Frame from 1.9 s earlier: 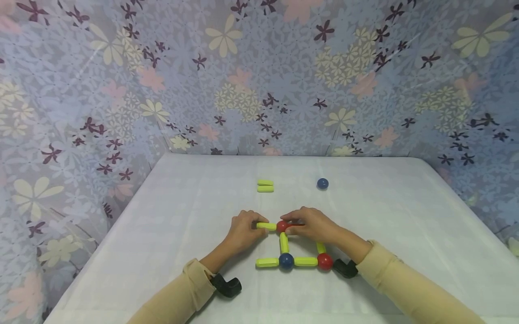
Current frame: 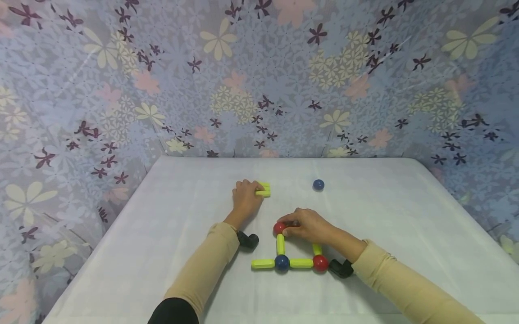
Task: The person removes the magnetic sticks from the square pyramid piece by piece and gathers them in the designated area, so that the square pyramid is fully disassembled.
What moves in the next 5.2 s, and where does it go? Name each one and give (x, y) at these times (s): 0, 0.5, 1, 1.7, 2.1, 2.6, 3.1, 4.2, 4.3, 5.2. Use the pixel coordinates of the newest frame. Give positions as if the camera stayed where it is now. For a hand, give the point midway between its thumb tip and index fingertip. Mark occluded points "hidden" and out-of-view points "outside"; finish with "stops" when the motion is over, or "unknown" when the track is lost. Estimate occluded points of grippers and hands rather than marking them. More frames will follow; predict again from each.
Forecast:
yellow magnetic stick: (263, 264) (263, 264) (263, 264) (263, 264) (263, 262) (263, 263) (254, 249) (263, 201) (264, 200) (262, 205)
left hand: (268, 192) (268, 191) (267, 192) (267, 214) (274, 259) (271, 262) (261, 247) (268, 199) (268, 199) (292, 261)
right hand: (286, 229) (293, 223) (289, 258) (288, 261) (289, 260) (289, 261) (288, 260) (292, 266) (292, 265) (310, 272)

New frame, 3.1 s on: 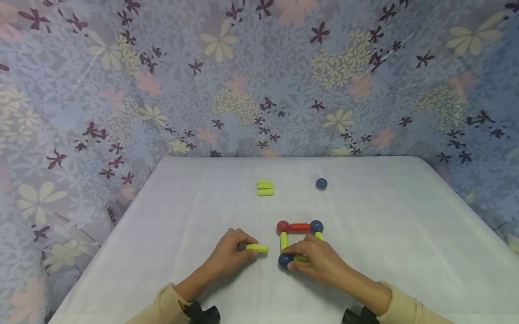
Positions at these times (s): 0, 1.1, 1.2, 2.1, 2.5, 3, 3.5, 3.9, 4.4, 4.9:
yellow magnetic stick: (257, 248) (266, 200) (266, 200) (265, 205) stops
blue magnetic ball: (285, 261) (288, 266) (288, 265) (287, 270) (286, 270) (284, 270) (278, 266) (266, 255) (259, 245) (259, 245)
blue magnetic ball: (316, 227) (316, 227) (316, 227) (316, 227) (316, 227) (316, 227) (316, 231) (321, 228) (322, 230) (327, 233)
yellow magnetic stick: (319, 236) (319, 236) (319, 236) (319, 236) (319, 236) (319, 236) (322, 251) (329, 248) (333, 246) (337, 248)
red magnetic ball: hidden hidden hidden (324, 269) (324, 270) (321, 270) (326, 269) (341, 267) (348, 262) hidden
yellow magnetic stick: (301, 258) (301, 258) (301, 258) (305, 272) (305, 273) (303, 273) (308, 272) (322, 271) (332, 274) (332, 274)
left hand: (264, 247) (271, 199) (271, 198) (295, 260) (299, 272) (297, 272) (290, 268) (275, 255) (272, 247) (274, 246)
right hand: (291, 260) (296, 265) (295, 265) (313, 271) (313, 272) (311, 272) (317, 271) (331, 269) (335, 263) (293, 236)

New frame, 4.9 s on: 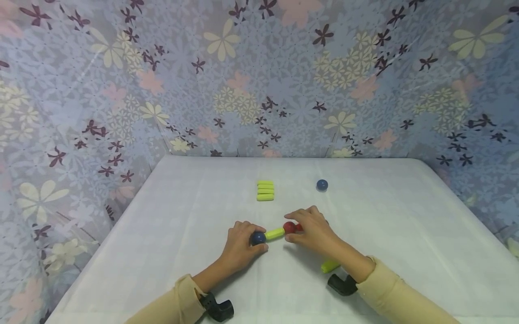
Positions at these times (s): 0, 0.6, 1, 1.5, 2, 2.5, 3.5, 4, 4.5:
blue magnetic ball: (259, 238) (262, 238) (270, 245) (271, 246) (269, 233) (288, 190) (289, 187) (298, 193) (298, 193)
yellow magnetic stick: (275, 234) (281, 238) (288, 243) (288, 244) (290, 241) stops
red magnetic ball: (289, 229) (297, 237) (305, 241) stops
red magnetic stick: (299, 228) hidden hidden hidden hidden hidden (321, 240) stops
blue magnetic ball: (326, 228) (331, 231) (340, 236) (339, 236) (343, 236) (343, 236) hidden hidden hidden
yellow magnetic stick: (334, 238) (340, 241) (348, 247) (348, 247) (355, 254) stops
yellow magnetic stick: (330, 265) (337, 274) (343, 280) (344, 280) (348, 281) stops
left hand: (273, 239) (277, 237) (283, 243) (283, 244) (278, 229) (294, 187) (295, 185) (292, 181) (294, 234)
right hand: (292, 228) (293, 239) (299, 243) (299, 244) (302, 242) (302, 242) (314, 238) stops

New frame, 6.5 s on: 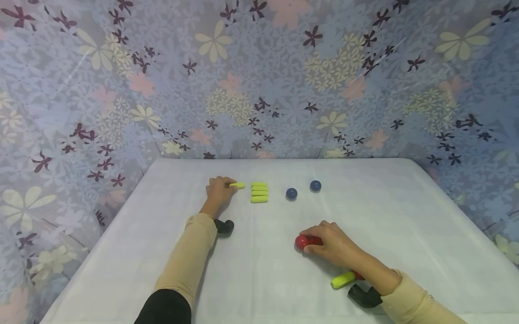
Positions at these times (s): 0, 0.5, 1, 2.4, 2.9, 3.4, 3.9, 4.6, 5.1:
red magnetic ball: (302, 242) (300, 243) (300, 243) (274, 245) (267, 238) (282, 193) (288, 191) stops
red magnetic stick: (315, 241) (318, 239) (317, 240) (292, 245) stops
blue magnetic ball: hidden (334, 237) (334, 237) (309, 243) stops
yellow magnetic stick: (347, 255) (347, 255) (347, 255) (319, 264) stops
red magnetic ball: (359, 276) (359, 276) (359, 276) (328, 282) stops
yellow magnetic stick: (343, 280) (343, 280) (343, 280) (309, 288) stops
left hand: (243, 185) (243, 185) (242, 180) (287, 246) (279, 237) (292, 191) (296, 189) (297, 190) (291, 189)
right hand: (309, 242) (325, 236) (328, 240) (303, 245) (307, 244) (306, 245) (306, 245) (315, 241) (315, 242)

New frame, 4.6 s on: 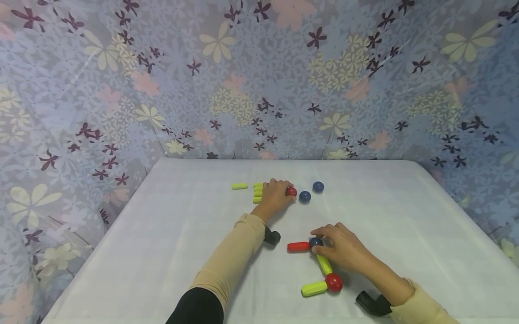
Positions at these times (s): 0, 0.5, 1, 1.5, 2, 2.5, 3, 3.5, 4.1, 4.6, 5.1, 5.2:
red magnetic stick: (298, 247) (297, 246) (292, 246) (284, 247) (284, 251) (254, 223) (239, 194) stops
blue magnetic ball: (316, 244) (315, 244) (309, 244) (302, 251) (302, 252) (301, 251) (303, 254) (307, 258) (301, 258) (289, 257) stops
yellow magnetic stick: (324, 264) (323, 264) (319, 263) (318, 268) (322, 268) (323, 268) hidden hidden (319, 262) (307, 255) stops
red magnetic ball: (334, 283) (334, 282) (332, 282) (332, 284) (338, 279) (339, 277) (342, 280) (349, 285) (336, 263) (322, 253) stops
yellow magnetic stick: (314, 289) (315, 290) (315, 292) (319, 298) (328, 295) (331, 292) (335, 295) (340, 299) (342, 290) (332, 278) stops
left hand: (300, 191) (294, 190) (295, 243) (291, 246) (290, 250) (261, 224) (244, 195) (245, 192) (245, 192) (251, 193) (299, 250) (301, 254)
right hand: (318, 242) (317, 243) (311, 243) (306, 248) (304, 250) (304, 249) (306, 252) (314, 254) (326, 262) (312, 254) stops

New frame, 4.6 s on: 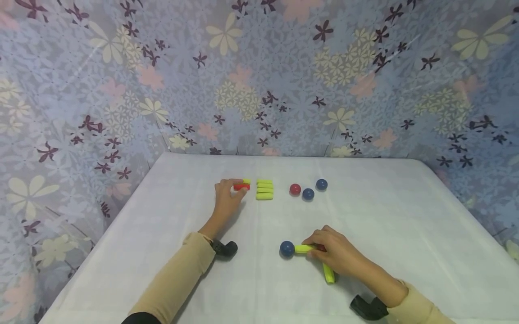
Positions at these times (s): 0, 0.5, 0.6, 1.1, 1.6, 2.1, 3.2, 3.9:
blue magnetic ball: (287, 249) (286, 249) (286, 248) (287, 249) (281, 238) (297, 199) (300, 195) (306, 197)
left hand: (253, 186) (297, 243) (299, 247) (298, 248) (293, 237) (305, 199) (306, 192) (312, 240)
right hand: (311, 248) (312, 248) (311, 249) (311, 249) (316, 246) (316, 247) (326, 243) (328, 244)

